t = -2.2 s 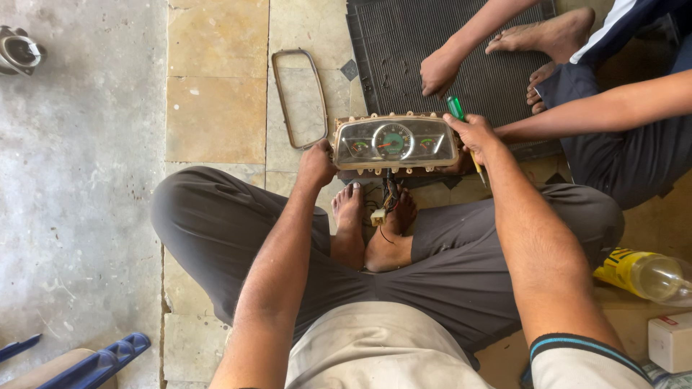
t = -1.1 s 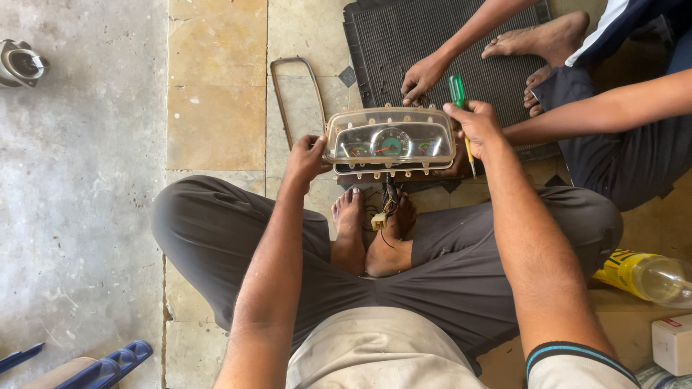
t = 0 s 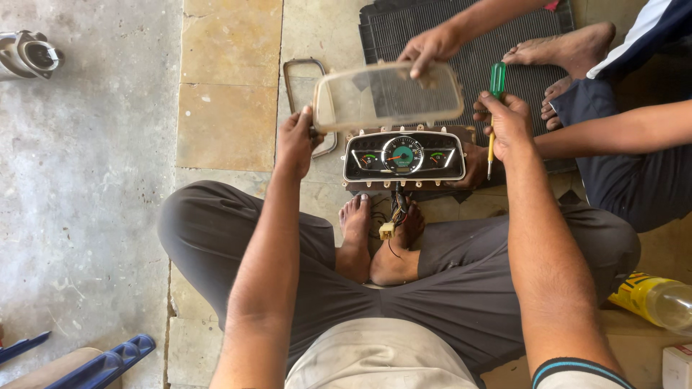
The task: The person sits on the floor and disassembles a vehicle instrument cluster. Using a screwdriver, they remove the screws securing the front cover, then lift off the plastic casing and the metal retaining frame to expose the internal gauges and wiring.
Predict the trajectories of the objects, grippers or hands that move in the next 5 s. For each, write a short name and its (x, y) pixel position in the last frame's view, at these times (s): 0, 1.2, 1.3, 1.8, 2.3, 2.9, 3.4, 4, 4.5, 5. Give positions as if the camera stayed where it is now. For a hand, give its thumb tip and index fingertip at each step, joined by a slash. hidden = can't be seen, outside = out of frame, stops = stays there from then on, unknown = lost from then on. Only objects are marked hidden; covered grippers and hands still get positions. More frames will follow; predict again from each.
clear plastic cover: (388, 96) (411, 33) stops
green-handled screwdriver: (495, 106) (478, 124) (478, 122) (480, 134) (478, 125) stops
instrument cluster with gauges: (403, 157) (403, 157) (403, 157) (403, 157) (400, 156) (409, 125) (435, 103) (443, 122) stops
black and chrome gauge bezel: (403, 156) (403, 156) (403, 156) (403, 156) (399, 154) (410, 124) (438, 100) (445, 116) (444, 114) (442, 120)
left hand: (306, 107)/(318, 112) (333, 170)/(325, 157) (333, 169)/(325, 156) (338, 180)/(331, 146) (351, 194)/(339, 139) (361, 154)/(348, 113) (383, 113)/(378, 86) (394, 122)/(386, 104) (393, 123)/(387, 105) (391, 135)/(384, 116)
right hand: (482, 94)/(481, 99) (484, 137)/(488, 117) (486, 137)/(488, 118) (485, 152)/(488, 135) (456, 160)/(449, 136) (478, 123)/(464, 121) (502, 113)/(488, 112) (507, 127)/(497, 129) (505, 126)/(493, 128) (500, 139)/(489, 140)

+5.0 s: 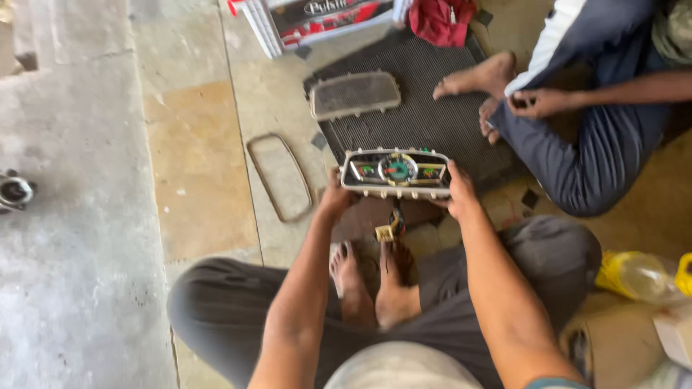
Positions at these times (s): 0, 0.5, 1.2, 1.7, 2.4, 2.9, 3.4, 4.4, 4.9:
instrument cluster with gauges: (397, 173) (379, 194) (376, 199) (372, 205) stops
black and chrome gauge bezel: (397, 170) (380, 191) (377, 195) (378, 195) (376, 195) (379, 195) (374, 159) (378, 185) (374, 188)
left hand: (359, 189)/(348, 173) (339, 215)/(328, 193) (333, 220)/(322, 204) (337, 218)/(323, 203) (340, 216)/(325, 204) (325, 206)/(326, 205) (300, 177)/(307, 175) (292, 205)/(300, 200) (289, 213)/(296, 206)
right hand: (453, 171)/(445, 172) (432, 176)/(425, 174) (425, 193)/(432, 185) (422, 196)/(430, 186) (424, 190)/(429, 188) (431, 186)/(433, 188) (442, 152)/(440, 150) (464, 177)/(453, 171) (455, 180)/(444, 175)

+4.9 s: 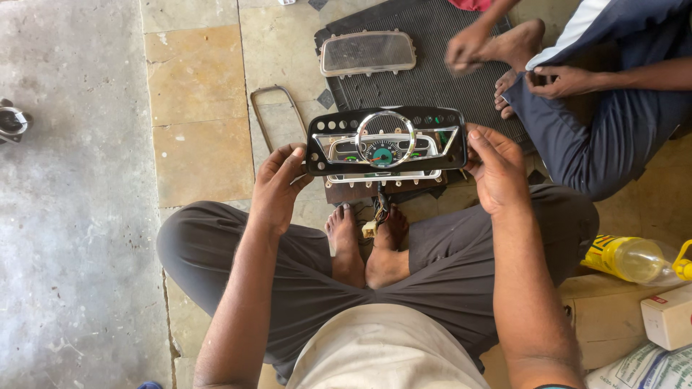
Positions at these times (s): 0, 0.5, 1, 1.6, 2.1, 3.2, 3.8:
black and chrome gauge bezel: (386, 139) (383, 162) (381, 166) (339, 158) (192, 155) (236, 182) (236, 182)
left hand: (297, 153)/(304, 148) (297, 178)/(307, 172) (302, 180)/(307, 175) (262, 165)/(272, 163) (145, 188)/(153, 188) (142, 194)/(135, 190) (324, 142)/(324, 144)
right hand: (473, 135)/(462, 129) (463, 158)/(455, 149) (461, 162)/(453, 150) (447, 160)/(437, 153) (439, 162)/(434, 157) (436, 157)/(448, 140) (441, 140)/(437, 150)

